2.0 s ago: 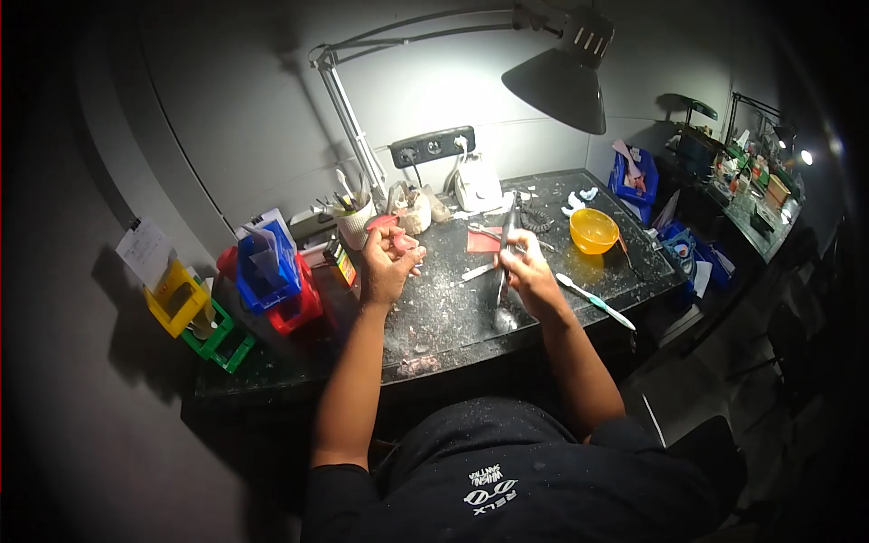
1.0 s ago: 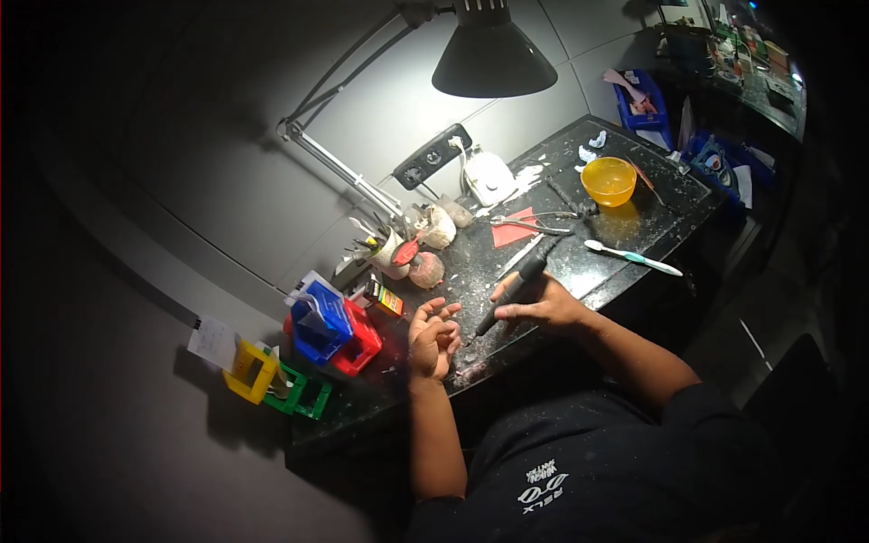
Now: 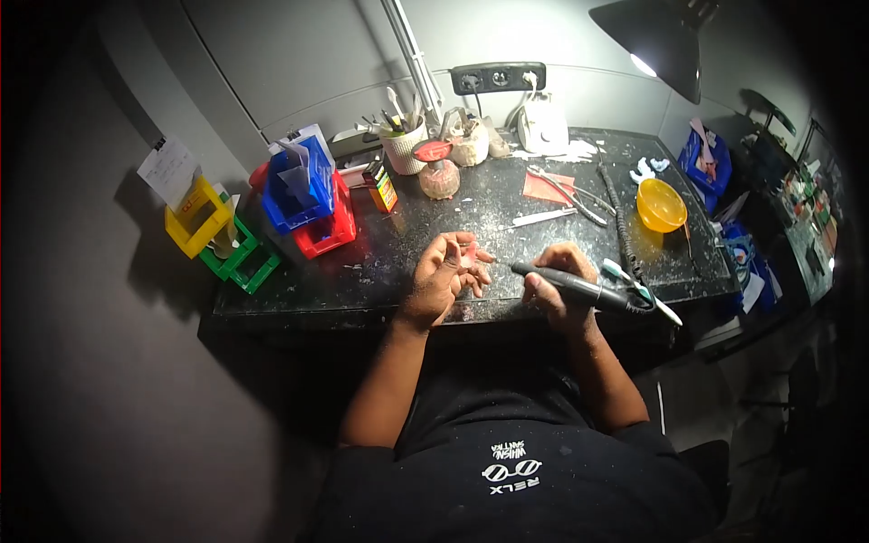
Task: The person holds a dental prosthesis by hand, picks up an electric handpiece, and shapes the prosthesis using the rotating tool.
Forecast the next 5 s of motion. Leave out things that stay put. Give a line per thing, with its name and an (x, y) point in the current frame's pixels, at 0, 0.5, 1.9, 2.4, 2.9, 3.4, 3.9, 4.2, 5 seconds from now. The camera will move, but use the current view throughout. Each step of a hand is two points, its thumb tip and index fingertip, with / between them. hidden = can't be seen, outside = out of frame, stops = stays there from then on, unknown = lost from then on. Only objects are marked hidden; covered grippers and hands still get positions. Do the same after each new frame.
pink dental prosthesis: (468, 258) (467, 267) (475, 278) stops
black electric handpiece: (570, 284) (561, 300) (543, 314) (543, 316) (557, 306) (545, 314) (540, 319) stops
left hand: (451, 243)/(474, 240) (451, 259)/(478, 255) (457, 267)/(472, 278) (459, 267)/(485, 264) stops
right hand: (531, 276)/(537, 262) (510, 279)/(517, 266) (491, 293)/(497, 279) (490, 295)/(496, 280) (503, 282)/(509, 270) (490, 294)/(496, 279) stops

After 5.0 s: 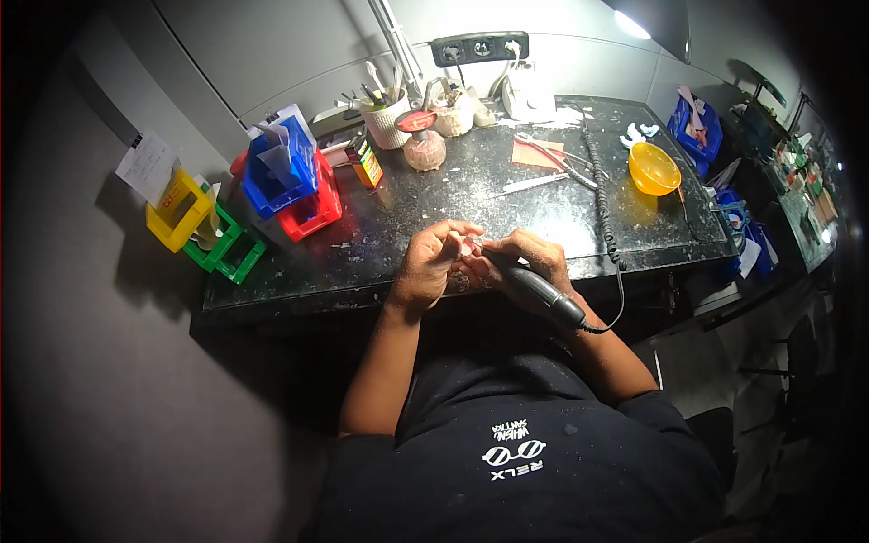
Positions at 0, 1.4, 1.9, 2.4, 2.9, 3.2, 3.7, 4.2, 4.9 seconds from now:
black electric handpiece: (538, 289) (546, 281) (549, 279) (552, 276) (547, 281) (553, 270) stops
left hand: (453, 235)/(476, 233) (459, 245)/(481, 228) (453, 237)/(479, 231) (458, 246)/(480, 231) (457, 238)/(478, 232) (468, 250)/(479, 225) (462, 248)/(477, 224) (457, 245)/(477, 227) (450, 237)/(479, 235)

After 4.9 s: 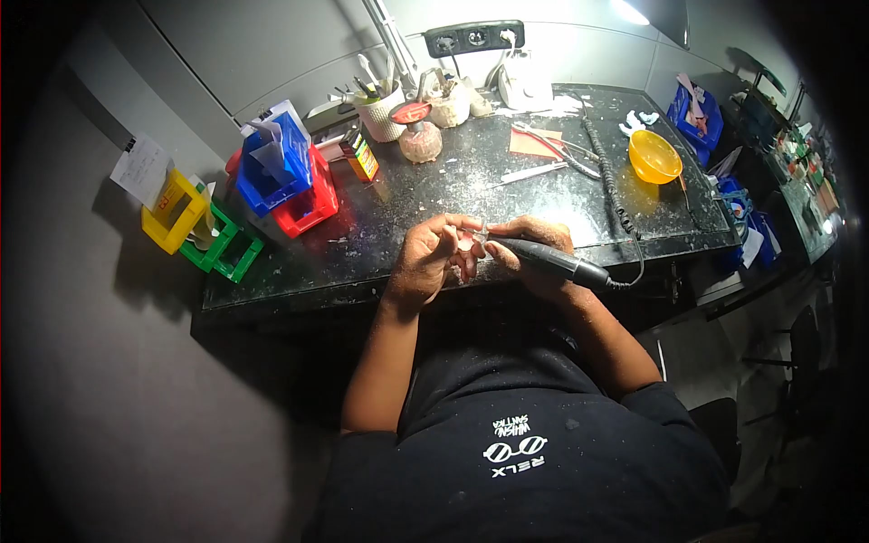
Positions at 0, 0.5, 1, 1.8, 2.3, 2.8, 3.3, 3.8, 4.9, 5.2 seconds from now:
left hand: (447, 229)/(477, 227) (456, 233)/(477, 220) (452, 228)/(478, 222) (452, 225)/(478, 220) (453, 227)/(476, 217) (454, 234)/(477, 220) (458, 237)/(479, 222) (459, 242)/(481, 221) (480, 252)/(477, 214) (480, 254)/(478, 215)

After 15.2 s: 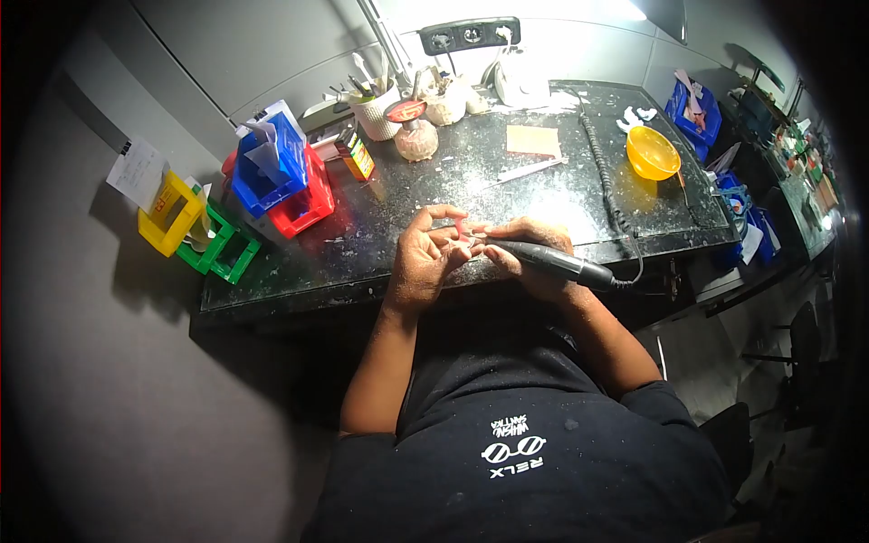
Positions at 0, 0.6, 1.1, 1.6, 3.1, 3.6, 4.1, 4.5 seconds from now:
pink dental prosthesis: (462, 229) (464, 230) (463, 231) (462, 231) (470, 238) stops

